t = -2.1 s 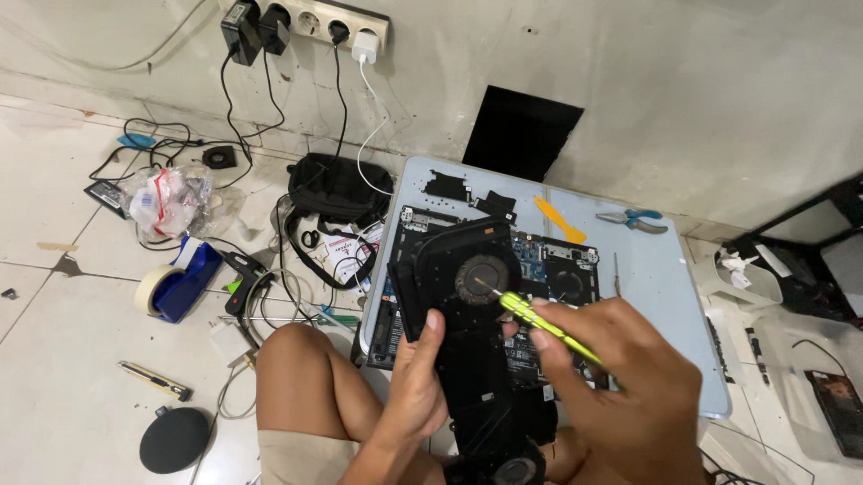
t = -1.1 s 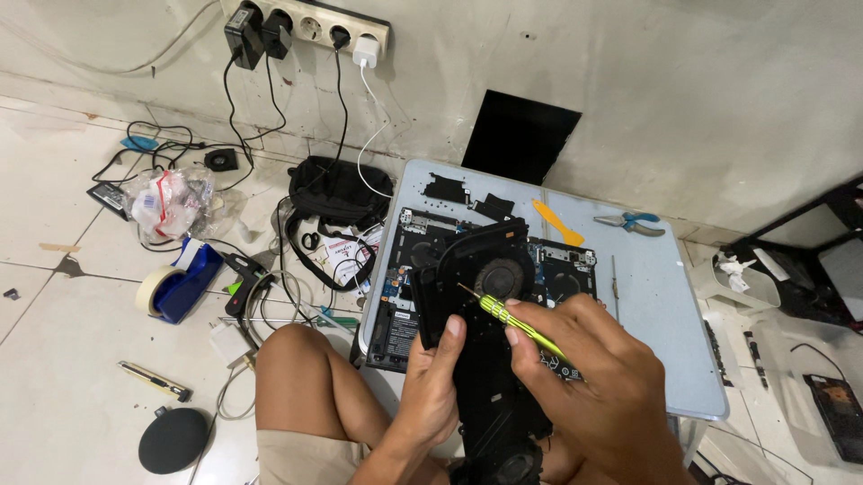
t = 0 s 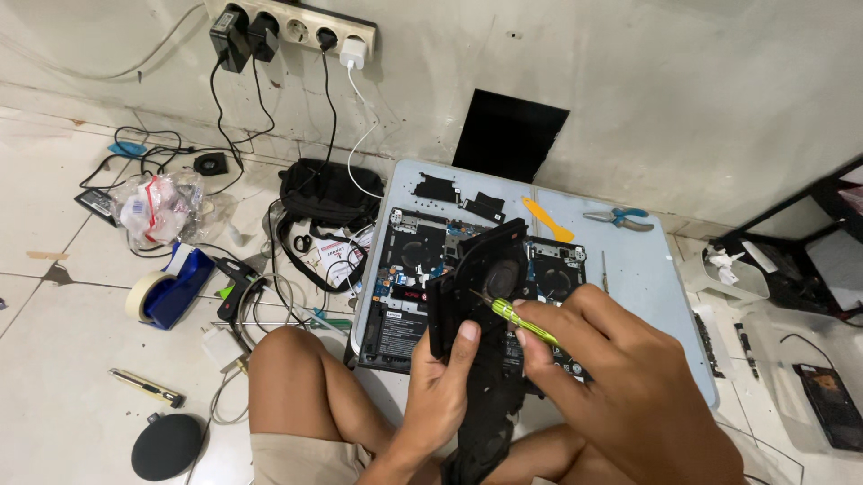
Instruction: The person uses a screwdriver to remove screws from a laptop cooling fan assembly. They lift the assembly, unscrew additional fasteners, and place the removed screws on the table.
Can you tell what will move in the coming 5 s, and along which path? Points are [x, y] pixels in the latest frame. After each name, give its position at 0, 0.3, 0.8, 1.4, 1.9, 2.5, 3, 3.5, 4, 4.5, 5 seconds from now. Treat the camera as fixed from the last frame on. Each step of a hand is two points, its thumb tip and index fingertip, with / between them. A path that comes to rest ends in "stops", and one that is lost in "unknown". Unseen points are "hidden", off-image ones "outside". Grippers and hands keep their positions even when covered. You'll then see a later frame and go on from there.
black dual-fan laptop cooling assembly: [488, 353] [488, 351] [483, 347] [486, 338] [500, 339] [501, 345] [488, 362] [488, 353] stops
lime green precision screwdriver: [526, 325] [533, 316] [525, 310] [523, 297] [530, 246] [531, 239] [471, 264] [456, 259] stops
left hand: [471, 334]/[488, 318] [471, 327]/[489, 314] [469, 323]/[486, 311] [467, 315]/[484, 300] [484, 277]/[497, 266] [483, 272]/[495, 275] [445, 294]/[459, 291] [412, 291]/[447, 276] [411, 289]/[451, 281] [402, 275]/[439, 292] [406, 278]/[441, 285]
right hand: [532, 344]/[518, 320] [530, 337]/[544, 335] [516, 318]/[538, 338] [521, 309]/[569, 343] [528, 253]/[534, 255] [526, 253]/[526, 249] [467, 279]/[465, 279] [452, 274]/[447, 262] [443, 272]/[442, 260] [449, 268]/[442, 256] [453, 271]/[446, 257]

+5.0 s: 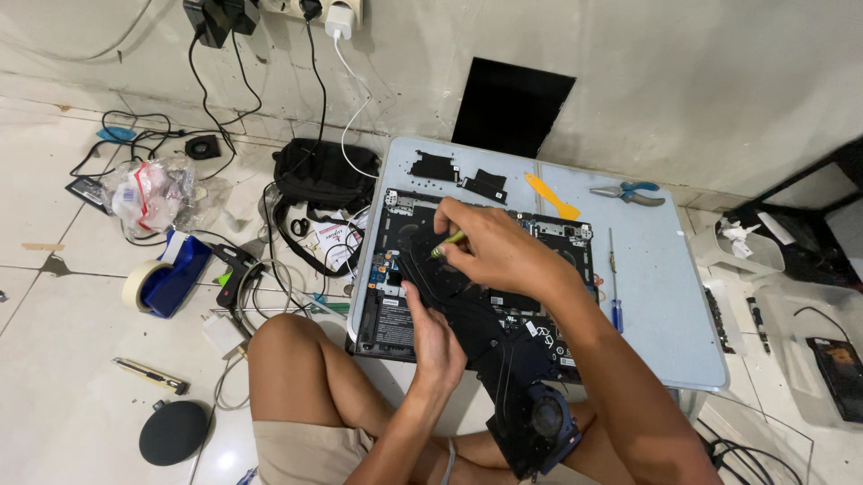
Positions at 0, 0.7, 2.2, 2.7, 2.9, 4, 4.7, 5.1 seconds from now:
black dual-fan laptop cooling assembly: [488, 337] [488, 336] [489, 340] [484, 336] [480, 324] [492, 293] [493, 301] [493, 302]
lime green precision screwdriver: [448, 244] [446, 243] [463, 246] [556, 276] [589, 301] [597, 273] [586, 270] [583, 270]
left hand: [399, 266]/[440, 270] [395, 252]/[433, 278] [406, 282]/[444, 264] [401, 285]/[431, 270] [385, 272]/[417, 263] [394, 293]/[413, 272] [407, 323]/[428, 340] [405, 324]/[426, 345]
right hand: [449, 257]/[442, 242] [447, 255]/[437, 236] [467, 252]/[460, 243] [569, 284]/[557, 270] [611, 315]/[595, 303] [615, 286]/[603, 281] [604, 282]/[590, 276] [602, 280]/[587, 275]

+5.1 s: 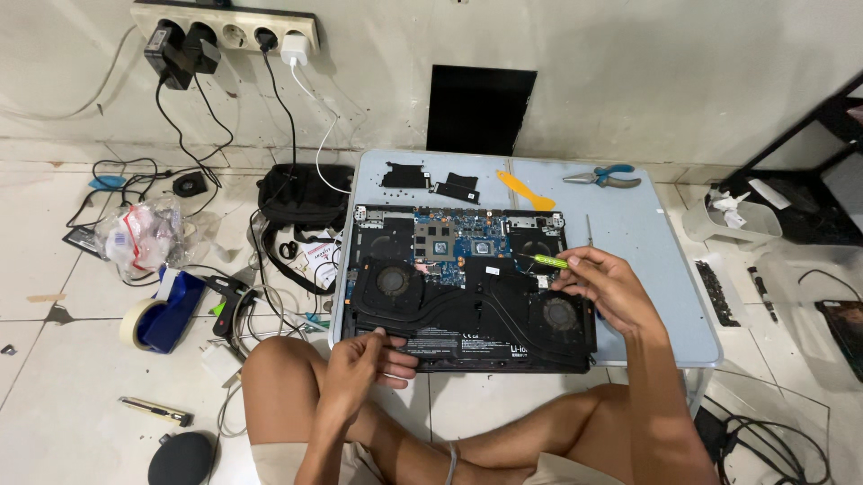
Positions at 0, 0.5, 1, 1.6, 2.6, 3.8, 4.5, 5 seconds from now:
lime green precision screwdriver: [553, 261] [552, 262] [557, 253] [524, 262] [532, 262] [487, 259] [406, 252] [396, 251]
left hand: [382, 335]/[406, 353] [384, 336]/[407, 355] [390, 323]/[404, 355] [489, 276]/[483, 258] [372, 183]/[374, 180] [392, 306]/[373, 254] [388, 356]/[371, 254] [377, 359]/[376, 266]
right hand: [571, 270]/[558, 266] [570, 269]/[558, 267] [576, 261]/[565, 260] [544, 265]/[534, 260] [555, 271]/[543, 266] [490, 270]/[489, 255] [409, 264]/[405, 256] [398, 260]/[397, 255]

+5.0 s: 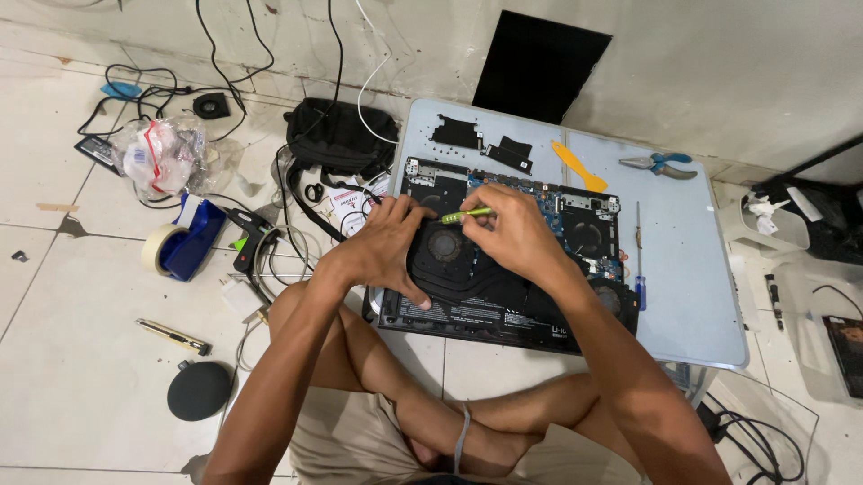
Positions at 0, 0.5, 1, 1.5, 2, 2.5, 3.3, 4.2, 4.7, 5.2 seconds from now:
lime green precision screwdriver: [465, 214] [464, 214] [440, 207] [439, 210] [436, 212] hidden hidden [437, 213] stops
right hand: [467, 224]/[465, 219] [465, 224]/[464, 220] [447, 215]/[438, 211] [446, 214]/[440, 211] [444, 217]/[438, 213] [443, 217]/[456, 219] [439, 218]/[434, 216] [440, 219]/[419, 194] [439, 214]/[427, 197] [443, 220]/[426, 192]

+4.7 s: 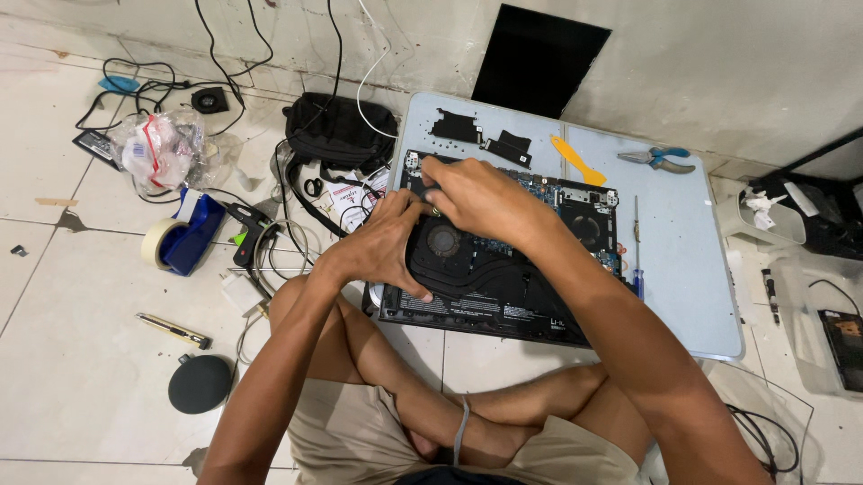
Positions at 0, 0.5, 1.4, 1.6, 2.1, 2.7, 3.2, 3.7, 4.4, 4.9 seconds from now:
lime green precision screwdriver: [437, 207] [439, 202] [440, 199] [440, 204] [448, 202] [461, 197] [568, 216] [620, 269] [709, 330] [656, 332]
left hand: [431, 313]/[431, 227] [430, 313]/[433, 224] [432, 312]/[432, 224] [431, 314]/[433, 221] [420, 227]/[433, 216] [430, 226]/[429, 221] [433, 134]/[423, 135] [428, 134]/[422, 131] [438, 222]/[425, 209] [471, 310]/[412, 245]
right hand: [440, 206]/[428, 189] [444, 212]/[427, 184] [443, 208]/[424, 181] [443, 203]/[436, 188] [452, 205]/[443, 193] [466, 197]/[457, 194] [578, 235]/[571, 215] [627, 289]/[620, 270] [689, 313]/[660, 308] [649, 329]/[645, 323]

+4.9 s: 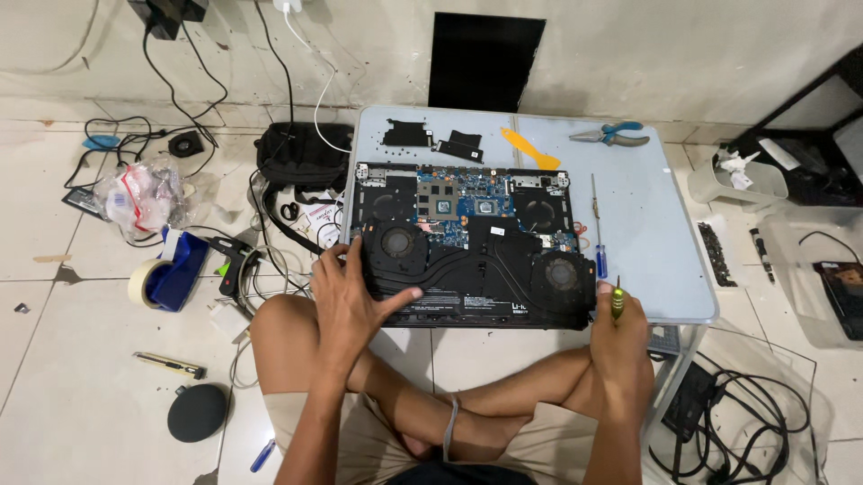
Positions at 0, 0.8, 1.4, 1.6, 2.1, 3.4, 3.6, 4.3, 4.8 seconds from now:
black dual-fan laptop cooling assembly: [476, 265] [475, 266] [474, 246] [466, 236] [455, 227] [420, 209] [419, 210] [412, 210] [408, 214]
lime green precision screwdriver: [618, 300] [613, 297] [642, 284] [650, 276] [651, 273] [616, 282] [621, 288] [628, 285] [608, 263]
left hand: [421, 301]/[358, 247] [424, 306]/[355, 245] [368, 264]/[330, 221] [311, 235]/[313, 202] [295, 225]/[315, 196] [440, 270]/[434, 234] [456, 263]/[446, 218] [444, 272]/[439, 242] [461, 258]/[425, 210]
right hand: [609, 298]/[607, 293] [595, 302]/[601, 296] [614, 290]/[619, 277] [615, 281]/[617, 268] [608, 276]/[607, 262] [572, 268]/[573, 259] [573, 273]/[575, 261] [574, 268]/[574, 255] [608, 289]/[618, 259]

